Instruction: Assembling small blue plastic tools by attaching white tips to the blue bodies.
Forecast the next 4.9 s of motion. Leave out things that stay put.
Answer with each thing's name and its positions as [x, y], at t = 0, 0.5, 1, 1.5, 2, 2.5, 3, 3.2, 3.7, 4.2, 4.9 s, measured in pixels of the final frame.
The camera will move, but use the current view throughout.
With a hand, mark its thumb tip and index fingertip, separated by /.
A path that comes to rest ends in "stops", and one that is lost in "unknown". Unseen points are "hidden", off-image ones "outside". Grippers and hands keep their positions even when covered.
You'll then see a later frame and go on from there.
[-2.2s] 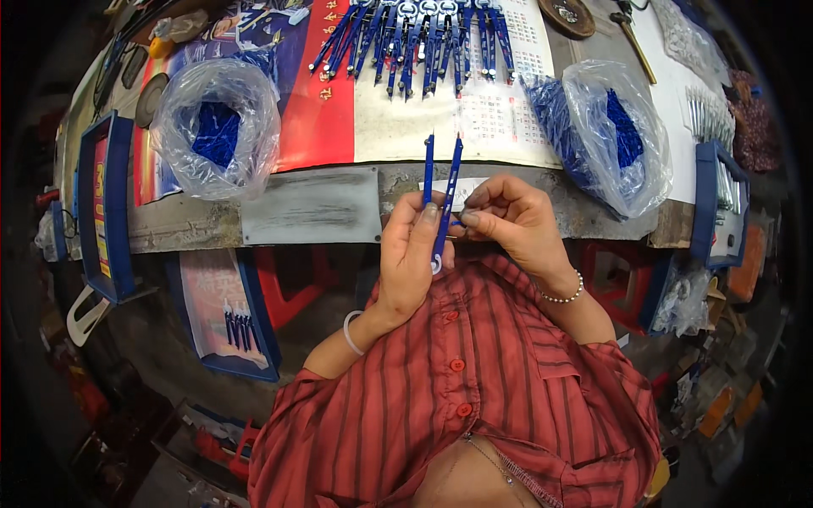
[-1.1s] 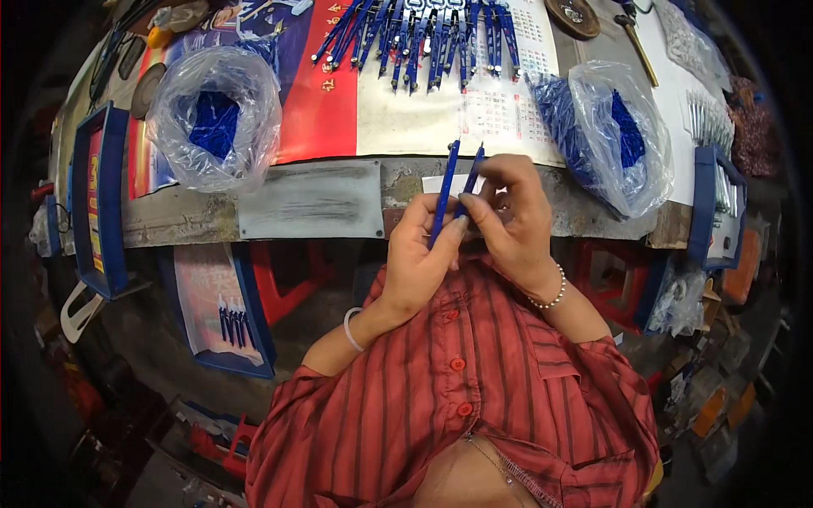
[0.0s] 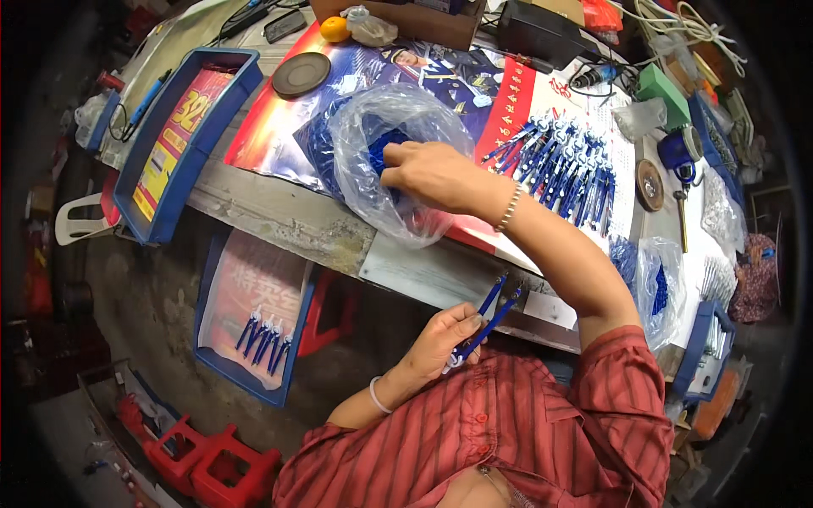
blue drawing compass with white head: [484, 323] [477, 325] [515, 305] [536, 318] [532, 331] [539, 324] [546, 323] [556, 333] [557, 338] [546, 333] [539, 330]
small blue plastic insert: hidden [448, 174] [549, 269] [563, 304] hidden hidden hidden hidden hidden hidden hidden
left hand: [476, 318]/[481, 328] [474, 319]/[478, 327] [495, 315]/[498, 310] [521, 325]/[523, 318] [526, 341]/[529, 323] [527, 334]/[532, 319] [532, 333]/[537, 318] [541, 340]/[547, 324] [541, 341]/[542, 345] [533, 337]/[533, 346] [530, 332]/[528, 344]
right hand: [406, 184]/[400, 180] [454, 189]/[447, 170] [554, 265]/[543, 257] [572, 305]/[565, 290] [553, 339]/[554, 330] [544, 327]/[563, 294] [579, 324]/[619, 298] [569, 324]/[566, 311] [569, 321]/[561, 323] [547, 319]/[541, 322] [542, 316]/[538, 323]

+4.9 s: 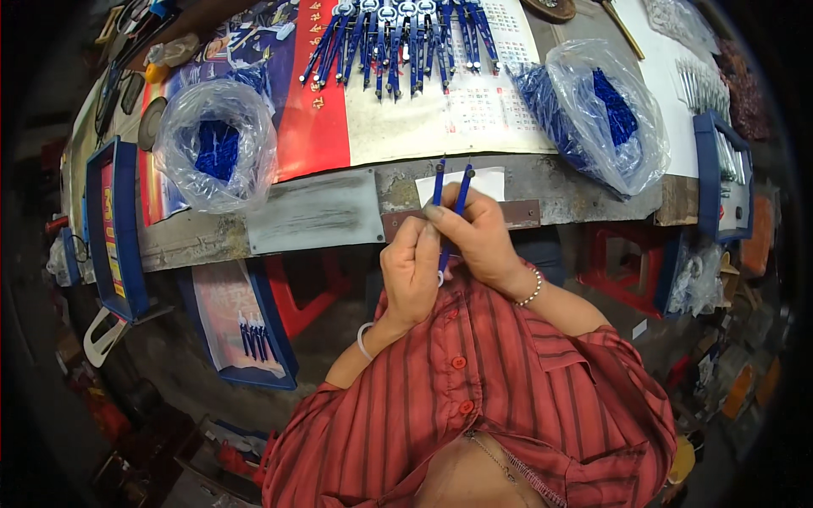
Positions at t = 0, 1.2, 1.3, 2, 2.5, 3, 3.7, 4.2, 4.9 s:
blue drawing compass with white head: [446, 221] [456, 228] [457, 229] [456, 229] [436, 231] [461, 205] [449, 199] [461, 128] [454, 134]
left hand: [433, 228]/[444, 242] [437, 240]/[447, 248] [437, 240]/[447, 248] [439, 240]/[447, 250] [450, 249]/[444, 206] [453, 233]/[455, 193] [425, 204]/[418, 155] [462, 181]/[465, 173] [450, 178]/[444, 180]
right hand: [437, 204]/[440, 213] [439, 218]/[436, 225] [440, 214]/[437, 223] [460, 211]/[457, 213] [451, 214]/[456, 208] [453, 214]/[466, 215] [508, 212]/[506, 199] [479, 154]/[478, 139] [440, 120]/[442, 123]

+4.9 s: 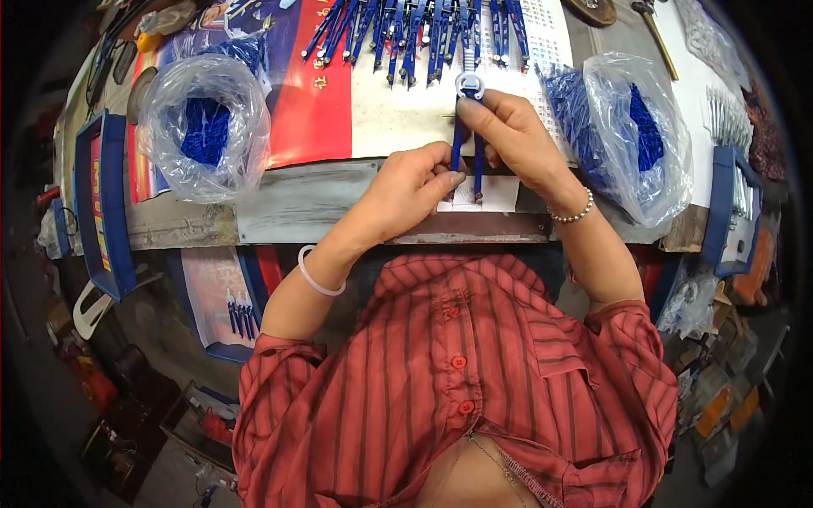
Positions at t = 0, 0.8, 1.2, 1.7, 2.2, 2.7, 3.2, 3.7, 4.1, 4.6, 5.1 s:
blue drawing compass with white head: [469, 133] [468, 137] [470, 139] [471, 137] [470, 136] [470, 138] [471, 136] [479, 209] [477, 228] [435, 243] [210, 321]
left hand: [459, 180]/[451, 181] [458, 183]/[455, 179] [456, 182]/[455, 177] [456, 180]/[453, 174] [455, 180]/[451, 174] [455, 181]/[452, 173] [456, 179]/[450, 174] [455, 257]/[456, 265] [455, 269]/[458, 276] [414, 269]/[411, 250] [219, 327]/[220, 325]
right hand: [456, 117]/[457, 119] [462, 121]/[455, 122] [460, 118]/[454, 116] [461, 116]/[456, 117] [461, 118]/[455, 114] [461, 118]/[460, 124] [462, 120]/[457, 111] [483, 246]/[477, 229] [480, 266]/[471, 246] [437, 279]/[426, 250] [362, 296]/[357, 278]

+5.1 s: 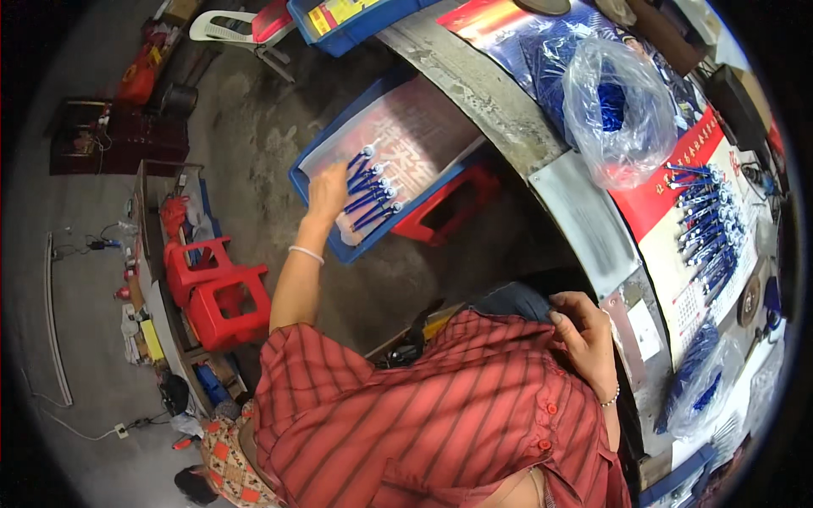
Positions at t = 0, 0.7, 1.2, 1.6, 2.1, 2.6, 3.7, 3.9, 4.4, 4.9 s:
blue drawing compass with white head: [692, 170] [692, 170] [692, 171] [691, 171] [691, 171] [713, 196] [639, 349] [638, 349] [647, 345] [662, 337]
small blue plastic insert: hidden hidden hidden hidden hidden hidden hidden hidden [703, 399] [671, 366]
left hand: [343, 174]/[344, 173] [338, 166]/[343, 155] [535, 240]/[552, 238] [626, 262]/[637, 266] [681, 157]/[684, 152] [702, 201]/[704, 192] [628, 364]/[634, 357] [627, 363]/[634, 354] [638, 359]/[645, 352] [658, 343]/[661, 343]
right hand: [558, 315]/[561, 300] [546, 307]/[557, 299] [579, 332]/[587, 324] [568, 342]/[577, 335] [579, 354]/[580, 345] [607, 354]/[611, 339] [700, 400]/[707, 393] [696, 397]/[699, 398] [706, 403]/[715, 392] [666, 380]/[669, 369]

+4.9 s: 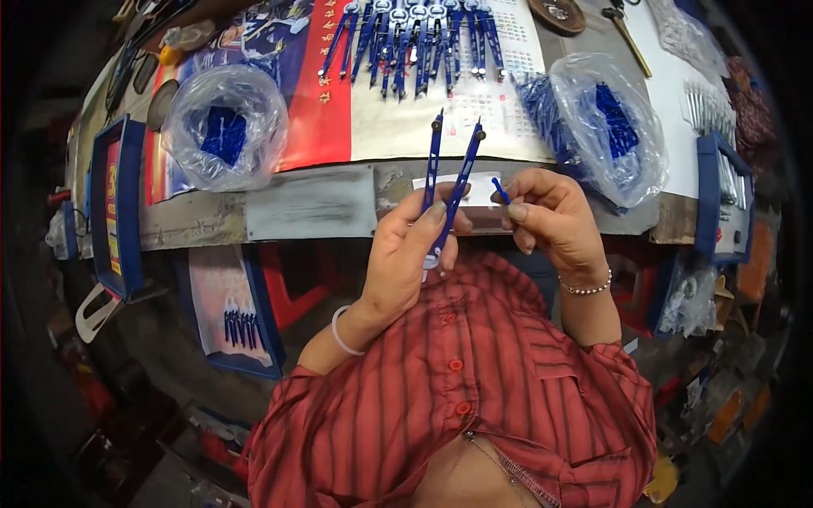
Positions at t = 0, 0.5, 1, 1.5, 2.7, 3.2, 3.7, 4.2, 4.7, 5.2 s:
blue drawing compass with white head: [443, 193] [432, 193] [440, 200] [443, 207] [383, 248] [352, 248] [364, 250] [358, 234] [402, 218] [420, 214]
small blue plastic insert: [500, 190] [463, 229] [473, 212] [470, 206] hidden hidden hidden hidden hidden hidden
small blue plastic insert: hidden hidden hidden hidden hidden hidden hidden [325, 104] [451, 168] [442, 194]
left hand: [438, 208]/[460, 191] [442, 216]/[448, 191] [453, 229]/[456, 202] [457, 243]/[458, 212] [368, 249]/[392, 265] [339, 254]/[357, 252] [356, 254]/[374, 252] [345, 243]/[360, 242] [386, 232]/[399, 224] [409, 230]/[420, 218]
right hand: [513, 207]/[504, 194] [473, 238]/[470, 219] [482, 205]/[471, 198] [480, 193]/[468, 191] [376, 176]/[360, 171] [251, 124]/[248, 121] [240, 126]/[238, 117] [320, 128]/[325, 117] [449, 162]/[450, 166] [435, 199]/[440, 189]

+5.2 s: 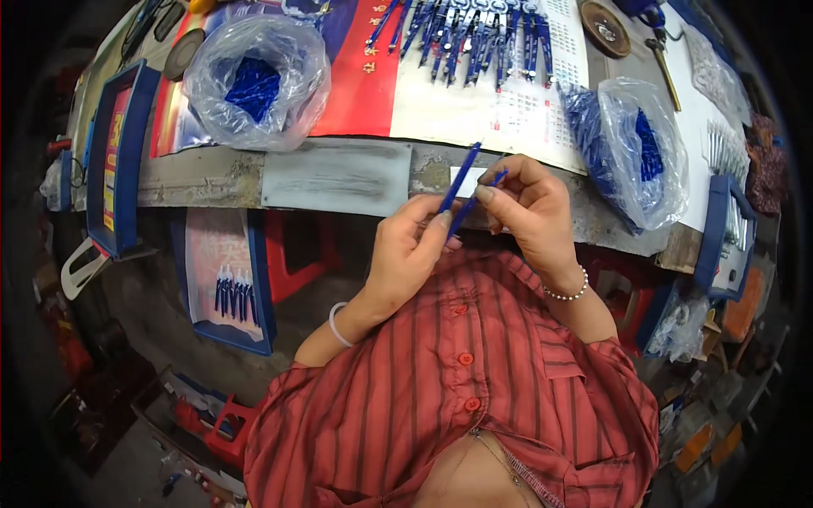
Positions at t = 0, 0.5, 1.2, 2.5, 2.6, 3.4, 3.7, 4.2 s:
blue drawing compass with white head: [461, 203] [464, 201] [475, 201] [483, 209] [480, 209] [464, 206] [456, 202] [469, 211]
small blue plastic insert: [489, 187] [474, 205] hidden hidden hidden hidden hidden hidden
left hand: [445, 218]/[457, 207] [450, 225]/[460, 203] [458, 213]/[462, 216] [468, 220]/[473, 230] [464, 218]/[470, 229] [458, 214]/[462, 218] [461, 211]/[463, 196] [474, 217]/[477, 201]
right hand: [482, 191]/[488, 182] [465, 207]/[468, 197] [471, 197]/[486, 173] [484, 169]/[481, 188] [482, 171]/[478, 189] [473, 198]/[466, 192] [651, 161]/[653, 156] [656, 161]/[659, 160]

